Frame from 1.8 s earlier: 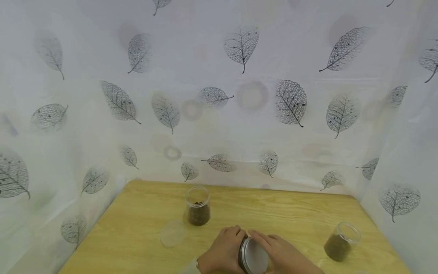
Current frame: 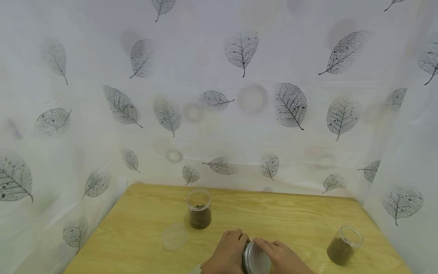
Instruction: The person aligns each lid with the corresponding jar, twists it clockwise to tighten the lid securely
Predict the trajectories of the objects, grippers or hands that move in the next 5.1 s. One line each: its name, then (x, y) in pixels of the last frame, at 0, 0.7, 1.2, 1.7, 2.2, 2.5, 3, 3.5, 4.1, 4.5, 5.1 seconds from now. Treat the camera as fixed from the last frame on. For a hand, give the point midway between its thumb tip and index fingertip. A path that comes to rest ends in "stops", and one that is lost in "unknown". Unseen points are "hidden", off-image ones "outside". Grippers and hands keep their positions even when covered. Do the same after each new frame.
small jar with dark contents: (244, 258) (242, 256) (250, 248) (260, 235) stops
silver metal lid: (258, 259) (255, 255) (256, 239) (262, 224) stops
left hand: (253, 262) (252, 258) (254, 247) (262, 231) (262, 228) (261, 229) (260, 230) (260, 230) (259, 230) (249, 232) (243, 230)
right hand: (255, 260) (258, 257) (258, 250) (265, 231) (266, 227) (265, 227) (266, 229) (266, 229) (266, 230) (270, 231) (276, 226)

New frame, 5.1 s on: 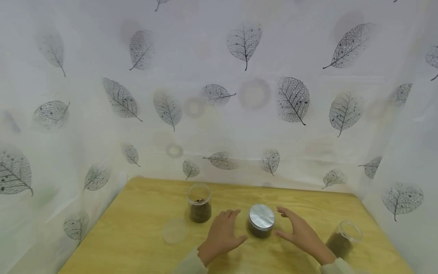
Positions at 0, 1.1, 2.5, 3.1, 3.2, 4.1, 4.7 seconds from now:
clear jar with dark contents: (200, 205) (200, 205) (200, 205) (200, 206) (200, 206) (201, 205) (208, 212)
translucent plastic lid: (174, 231) hidden (179, 229) (179, 229) (179, 228) (175, 211) (175, 205)
left hand: (243, 224) (190, 214) (183, 227) (180, 230) (181, 229) (178, 209) (181, 203)
right hand: (276, 221) (227, 205) (201, 202) (202, 202) (202, 202) (202, 204) (207, 213)

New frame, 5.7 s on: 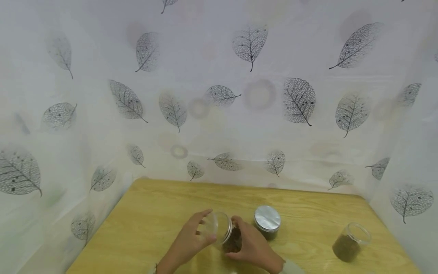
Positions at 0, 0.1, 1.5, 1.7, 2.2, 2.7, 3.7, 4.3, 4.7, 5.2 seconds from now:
translucent plastic lid: (210, 226) (212, 226) (220, 229) (221, 229) (220, 230) (220, 232) (219, 231) (217, 234) stops
left hand: (214, 224) (216, 225) (226, 226) (226, 225) (227, 228) (228, 231) (222, 229) (221, 232) (222, 233) (222, 237)
right hand: (228, 238) (229, 238) (231, 240) (231, 240) (231, 240) (231, 240) (231, 240) (234, 243) stops

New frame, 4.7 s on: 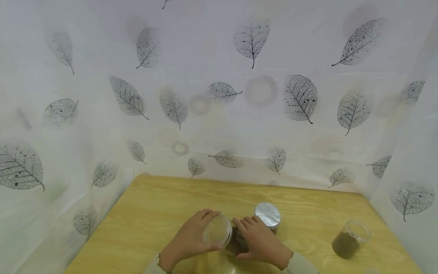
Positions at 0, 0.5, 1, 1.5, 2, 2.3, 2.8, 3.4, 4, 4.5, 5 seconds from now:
left hand: (222, 230) (222, 233) (221, 232) (220, 230) (220, 231) (219, 228) (220, 231) (220, 231) (220, 231) (220, 235) (222, 242)

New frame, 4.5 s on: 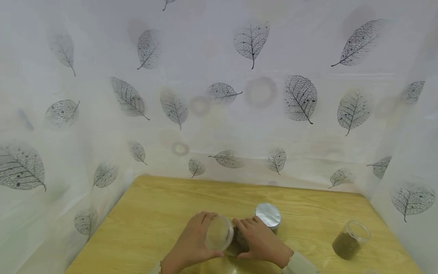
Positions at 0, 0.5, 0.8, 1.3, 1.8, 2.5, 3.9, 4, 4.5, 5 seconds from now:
translucent plastic lid: (219, 234) (221, 239) (223, 242) stops
left hand: (220, 235) (222, 242) (223, 245) (225, 245) (224, 246) (222, 248) (221, 250) (221, 249) (224, 246) (224, 248)

